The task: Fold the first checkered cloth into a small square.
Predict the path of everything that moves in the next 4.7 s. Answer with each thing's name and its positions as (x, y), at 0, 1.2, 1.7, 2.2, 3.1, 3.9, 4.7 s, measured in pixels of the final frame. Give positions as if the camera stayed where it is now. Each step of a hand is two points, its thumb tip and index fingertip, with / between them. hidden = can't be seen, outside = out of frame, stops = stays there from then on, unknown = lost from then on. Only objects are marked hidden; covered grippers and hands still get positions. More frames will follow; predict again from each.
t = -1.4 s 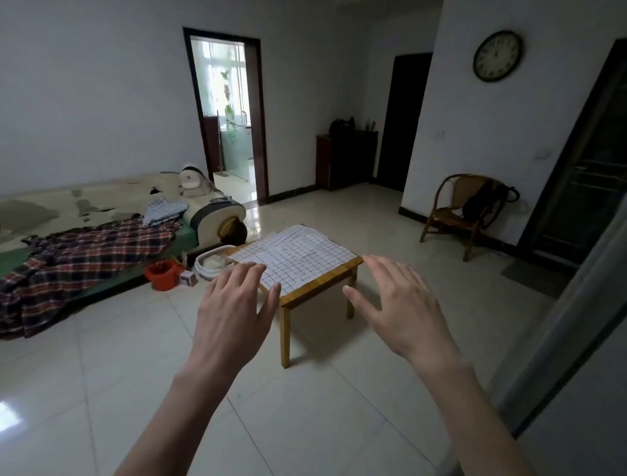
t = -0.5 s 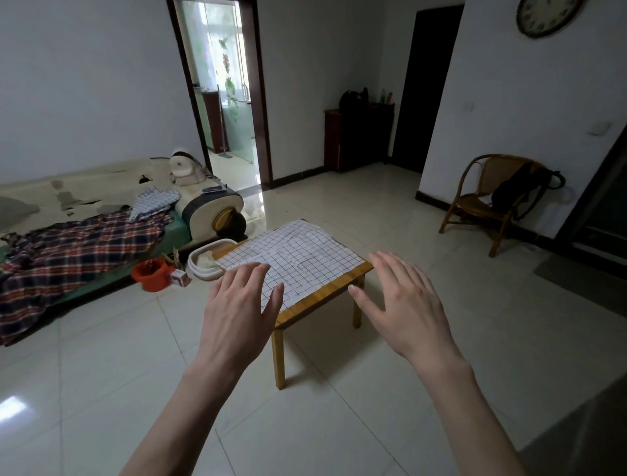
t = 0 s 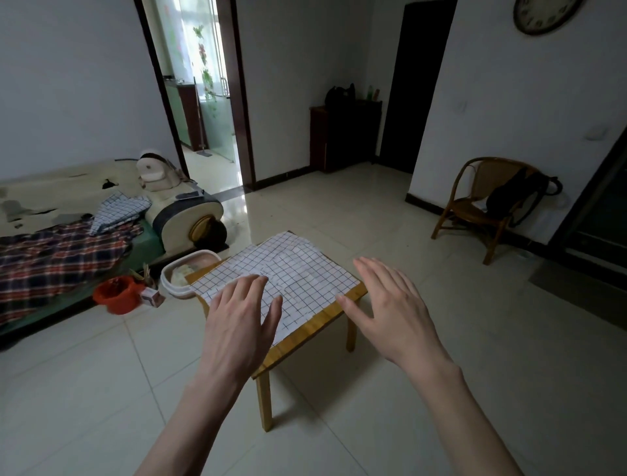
white checkered cloth: (266, 310) (266, 310) (266, 310) (266, 310) (266, 310) (257, 311) (253, 285)
left hand: (282, 299)/(265, 283) (271, 206)/(260, 203) (265, 218)/(256, 215) (255, 252)/(247, 251) (248, 313)/(244, 307) (244, 319)/(244, 313) (235, 285)/(235, 282)
right hand: (342, 292)/(356, 255) (296, 198)/(299, 190) (285, 206)/(283, 199) (275, 241)/(271, 236) (268, 301)/(263, 292) (269, 301)/(267, 300) (264, 271)/(260, 269)

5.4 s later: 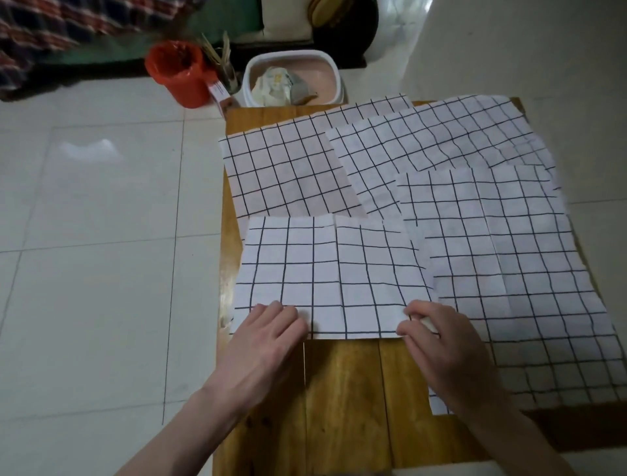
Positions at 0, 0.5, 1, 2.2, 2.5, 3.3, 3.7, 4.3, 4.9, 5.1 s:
white checkered cloth: (338, 279) (335, 304) (344, 302) (354, 301) (355, 301) (354, 302) (356, 302) (356, 303) (328, 304) (321, 302)
left hand: (292, 344)/(303, 334) (287, 408)/(306, 366) (312, 384)/(317, 340) (321, 344)/(307, 304) (318, 348)/(292, 302) (326, 356)/(295, 304) (352, 358)/(343, 315) (353, 359)/(341, 314) (326, 362)/(310, 320) (296, 366)/(282, 327)
right hand: (410, 327)/(404, 325) (413, 378)/(407, 359) (352, 370)/(369, 330) (342, 337)/(357, 300) (373, 335)/(392, 300) (405, 334)/(441, 300) (416, 339)/(459, 327) (436, 341)/(427, 353) (368, 348)/(368, 310) (329, 346)/(332, 310)

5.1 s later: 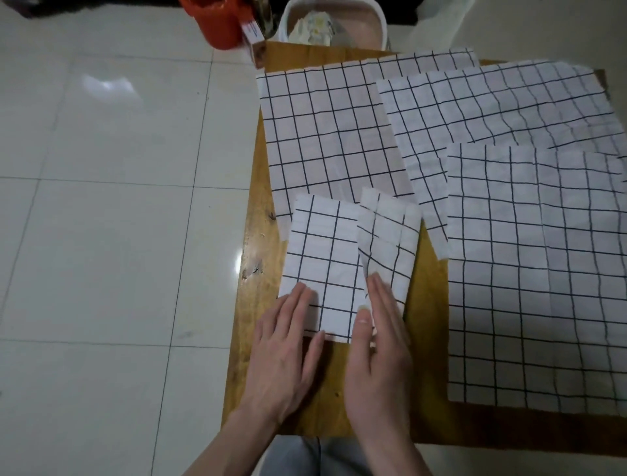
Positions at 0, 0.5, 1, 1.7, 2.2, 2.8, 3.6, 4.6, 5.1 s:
white checkered cloth: (351, 267) (334, 265) (332, 268) (327, 274) (355, 269) (350, 270) (340, 274) stops
left hand: (320, 328)/(308, 287) (299, 317)/(286, 276) (293, 324)/(290, 311) (339, 349)/(338, 311) (310, 312)/(298, 276) (308, 317)/(290, 277) (320, 345)/(301, 301) (329, 362)/(322, 315) (309, 365)/(290, 313)
right hand: (365, 311)/(369, 274) (289, 296)/(295, 271) (349, 296)/(343, 269) (361, 306)/(349, 272) (368, 326)/(370, 295) (359, 325)/(364, 286) (323, 339)/(327, 292) (330, 372)/(338, 325) (382, 358)/(396, 316)

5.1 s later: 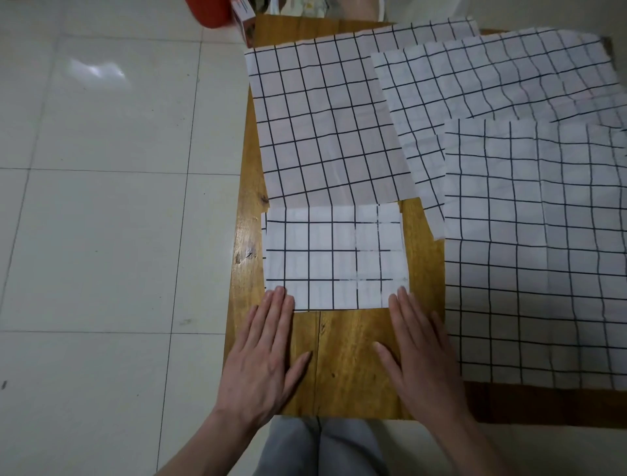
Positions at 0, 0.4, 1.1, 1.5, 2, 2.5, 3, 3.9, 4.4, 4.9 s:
white checkered cloth: (335, 257) (335, 257) (336, 257) (379, 267) (359, 264) (349, 267) (345, 266) (350, 259) (346, 255) (346, 254)
left hand: (305, 347)/(285, 297) (307, 345)/(285, 296) (308, 344)/(285, 296) (353, 328)/(341, 288) (355, 317)/(347, 276) (326, 313)/(314, 272) (314, 322)/(321, 277) (319, 295)/(311, 253) (329, 326)/(328, 283) (318, 322)/(325, 281)
right hand: (378, 339)/(393, 298) (386, 295)/(418, 269) (381, 283)/(409, 262) (427, 294)/(444, 286) (383, 303)/(384, 282) (341, 311)/(341, 283) (334, 319)/(332, 275) (362, 322)/(366, 278) (335, 335)/(337, 292) (337, 330)/(343, 288)

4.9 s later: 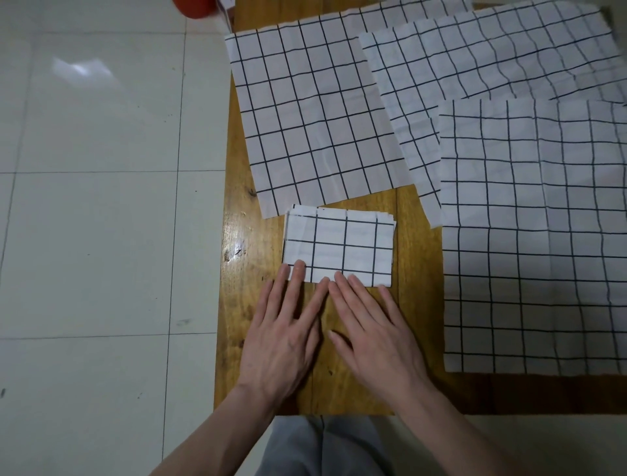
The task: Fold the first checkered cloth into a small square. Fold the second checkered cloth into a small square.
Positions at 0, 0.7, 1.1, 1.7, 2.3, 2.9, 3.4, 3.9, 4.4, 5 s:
white checkered cloth: (339, 246) (338, 246) (340, 249) (314, 288) (292, 324) (274, 341) stops
left hand: (313, 319)/(319, 276) (309, 318)/(293, 272) (313, 317)/(294, 273) (313, 316)/(289, 281) (278, 355)/(266, 312) (275, 366)/(263, 320) unknown
right hand: (333, 326)/(338, 282) (362, 326)/(378, 279) (365, 263)/(372, 236) (349, 311)/(357, 280) (309, 340)/(327, 296) (309, 365)/(326, 320) unknown

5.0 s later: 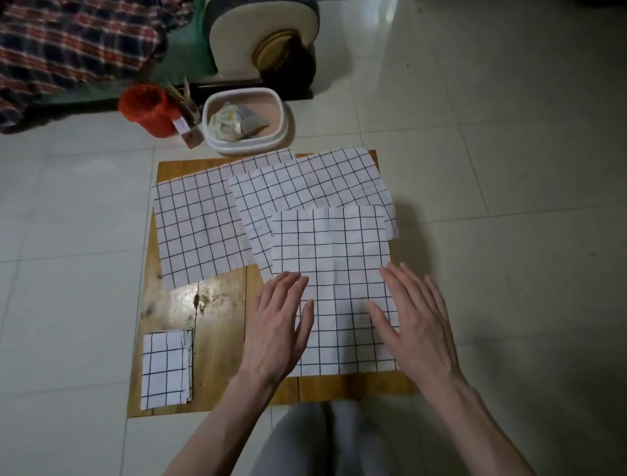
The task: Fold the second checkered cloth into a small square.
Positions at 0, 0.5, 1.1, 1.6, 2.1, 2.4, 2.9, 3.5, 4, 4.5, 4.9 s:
white checkered cloth: (334, 285) (334, 285) (334, 285) (335, 293) (334, 294) (334, 290) (342, 282) (356, 183) (333, 222) (328, 270) (330, 276)
left hand: (309, 301)/(305, 279) (319, 302)/(318, 287) (307, 299)/(311, 276) (309, 296)/(310, 289) (304, 292)/(306, 288) (301, 290)/(303, 287) (297, 278)/(301, 269) (269, 155)/(279, 147) (284, 265)/(293, 256) (287, 320)/(300, 304) (303, 331)/(303, 310)
right hand: (373, 301)/(383, 267) (363, 299)/(368, 278) (358, 292)/(356, 279) (359, 291)/(359, 290) (361, 290)/(361, 290) (365, 290)/(363, 288) (383, 288)/(384, 279) (445, 172)/(453, 161) (410, 262)/(401, 247) (385, 309)/(376, 293) (376, 318)/(380, 302)

